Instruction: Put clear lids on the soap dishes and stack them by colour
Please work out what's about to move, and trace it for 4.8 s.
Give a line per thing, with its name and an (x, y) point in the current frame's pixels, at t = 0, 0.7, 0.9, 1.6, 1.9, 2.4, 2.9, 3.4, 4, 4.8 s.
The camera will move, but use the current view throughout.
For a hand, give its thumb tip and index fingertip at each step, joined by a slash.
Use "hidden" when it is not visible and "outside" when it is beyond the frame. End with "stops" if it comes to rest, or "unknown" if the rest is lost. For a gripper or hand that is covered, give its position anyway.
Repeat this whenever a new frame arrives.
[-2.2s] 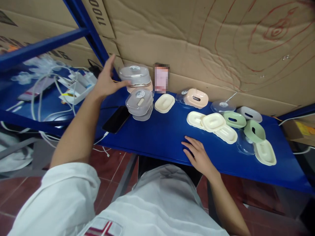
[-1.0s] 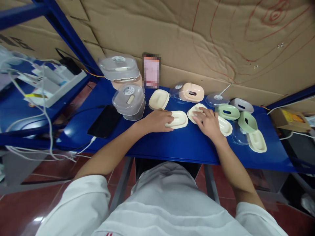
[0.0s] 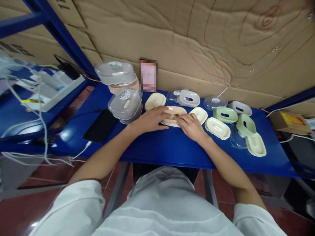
pink slotted soap dish insert: (173, 115) (175, 118) (175, 117) (173, 117) (173, 117) (173, 117) (119, 93) stops
lilac slotted soap dish insert: (189, 98) (189, 98) (189, 98) (189, 98) (189, 98) (189, 98) (189, 98) (189, 98) (188, 101) (184, 105)
cream soap dish tray: (155, 101) (155, 101) (155, 101) (155, 101) (155, 101) (155, 101) (155, 101) (155, 101) (172, 118) (173, 120)
clear lid with sticker: (174, 96) (174, 96) (177, 96) (173, 114) (174, 114) (173, 115) (116, 89) stops
left hand: (167, 126)/(173, 117) (168, 126)/(171, 122) (167, 123)/(174, 112) (168, 125)/(172, 112) (168, 124)/(171, 112) (164, 126)/(167, 112) (130, 102)/(106, 90) (159, 116)/(157, 104) (167, 125)/(174, 120) (169, 130)/(172, 103)
right hand: (178, 122)/(173, 119) (181, 104)/(179, 92) (183, 104)/(182, 94) (182, 125)/(177, 114) (182, 124)/(177, 113) (185, 123)/(185, 107) (180, 126)/(175, 116) (180, 126)/(175, 120) (191, 111)/(187, 108) (184, 115)/(181, 110)

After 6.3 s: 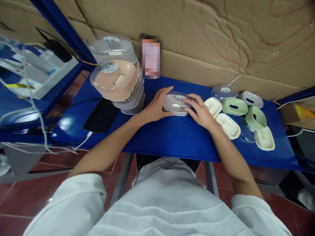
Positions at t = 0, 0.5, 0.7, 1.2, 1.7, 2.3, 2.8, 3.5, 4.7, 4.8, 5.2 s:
lilac slotted soap dish insert: (176, 105) (175, 104) (175, 103) (176, 102) (182, 89) stops
green slotted soap dish insert: (234, 106) (234, 106) (234, 106) (234, 106) (234, 106) (199, 101) (182, 106) stops
cream soap dish tray: (213, 107) (213, 107) (213, 107) (213, 107) (188, 113) (183, 110) (180, 116) hidden hidden hidden hidden
clear lid with sticker: (176, 102) (176, 102) (176, 101) (177, 100) (182, 87) stops
clear lid with sticker: (224, 92) (224, 92) (224, 92) (224, 92) (224, 92) (224, 92) (224, 92) (219, 93) (180, 106) stops
left hand: (174, 116)/(172, 87) (172, 113)/(173, 94) (172, 112)/(173, 94) (173, 112)/(173, 92) (180, 128)/(188, 116) (172, 119)/(178, 113) (171, 116)/(176, 111) (172, 118)/(172, 110) (176, 119)/(178, 96) (177, 119)/(178, 98) (178, 117)/(179, 94)
right hand: (189, 106)/(185, 97) (182, 114)/(177, 102) (181, 114)/(177, 102) (182, 111)/(179, 100) (204, 99)/(200, 97) (196, 105)/(194, 102) (186, 116)/(181, 106) (220, 105)/(221, 94) (182, 120)/(178, 104) stops

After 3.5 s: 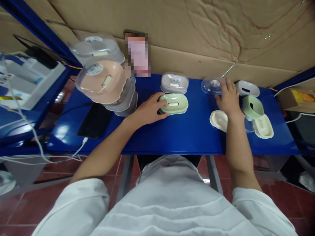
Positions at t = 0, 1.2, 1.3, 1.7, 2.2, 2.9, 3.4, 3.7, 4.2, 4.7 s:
green slotted soap dish insert: (174, 103) (172, 105) (172, 105) (173, 104) (176, 74) stops
green slotted soap dish insert: (253, 107) (253, 107) (253, 107) (253, 107) (253, 107) (253, 107) (245, 103) (183, 105) (177, 104) (177, 105)
cream soap dish tray: (219, 121) (219, 121) (219, 121) (219, 121) (219, 121) (196, 116) (180, 110) (174, 113) (173, 113) hidden
clear lid with sticker: (213, 85) (172, 103) (172, 103) (174, 102) (177, 72) stops
left hand: (167, 115)/(167, 108) (171, 116)/(171, 93) (172, 116)/(171, 94) (172, 114)/(171, 91) (169, 107)/(169, 89) (178, 125)/(184, 115) (170, 116)/(172, 114) (170, 115)/(176, 100) (168, 113)/(172, 107) (169, 113)/(172, 108)
right hand: (215, 98)/(216, 87) (177, 116)/(171, 100) (178, 116)/(172, 100) (178, 115)/(174, 99) (180, 85)/(181, 67) (202, 119)/(197, 104) (235, 101)/(240, 98) (188, 115)/(183, 108) (179, 117)/(172, 109) (231, 95)/(241, 87)

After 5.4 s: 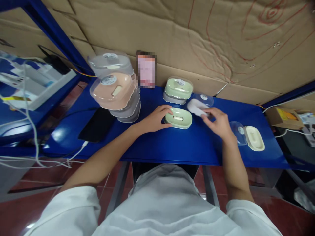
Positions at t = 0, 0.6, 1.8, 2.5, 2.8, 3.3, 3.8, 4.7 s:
green slotted soap dish insert: (179, 118) (178, 118) (178, 117) (175, 117) (188, 88) (183, 81) stops
lilac slotted soap dish insert: (198, 108) (209, 113) (221, 118) (221, 118) (221, 118) (221, 118) (221, 118) (215, 109)
cream soap dish tray: (255, 138) (255, 138) (255, 138) (255, 138) (255, 138) (255, 138) (255, 138) (194, 134)
clear lid with sticker: (204, 99) (204, 99) (178, 116) (175, 115) (189, 85) (184, 78) stops
clear lid with sticker: (239, 133) (239, 133) (239, 133) (239, 133) (239, 133) (225, 137) (208, 142) (171, 113)
left hand: (172, 126)/(174, 116) (171, 126)/(172, 120) (173, 127)/(174, 105) (173, 127)/(175, 106) (172, 115)/(172, 98) (172, 119)/(177, 115) (181, 142)/(192, 134) (180, 140)/(187, 137)
right hand: (203, 116)/(202, 113) (206, 118)/(209, 113) (188, 124)/(184, 111) (179, 128)/(174, 117) (189, 103)/(188, 88) (218, 109)/(223, 100) (210, 148)/(208, 136) (212, 124)/(212, 115)

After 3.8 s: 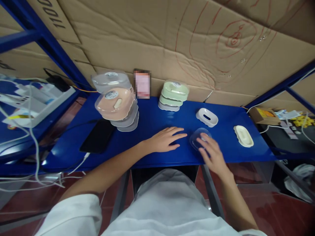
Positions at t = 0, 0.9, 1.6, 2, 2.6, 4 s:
lilac slotted soap dish insert: (207, 117) (203, 112) (181, 133) (182, 130) (176, 121) (171, 125)
cream soap dish tray: (244, 136) (190, 136) (180, 143) hidden hidden hidden
clear lid with sticker: (200, 139) (168, 117) (168, 117) (167, 117) (176, 118) (172, 122)
left hand: (179, 144)/(187, 136) (177, 143)/(183, 139) (178, 145)/(183, 136) (164, 125)/(162, 112) (173, 131)/(174, 116) (166, 135)/(170, 118)
right hand: (205, 147)/(201, 136) (204, 125)/(203, 118) (184, 147)/(179, 138) (184, 142)/(181, 132) (179, 134)/(178, 119) (183, 111)/(187, 92)

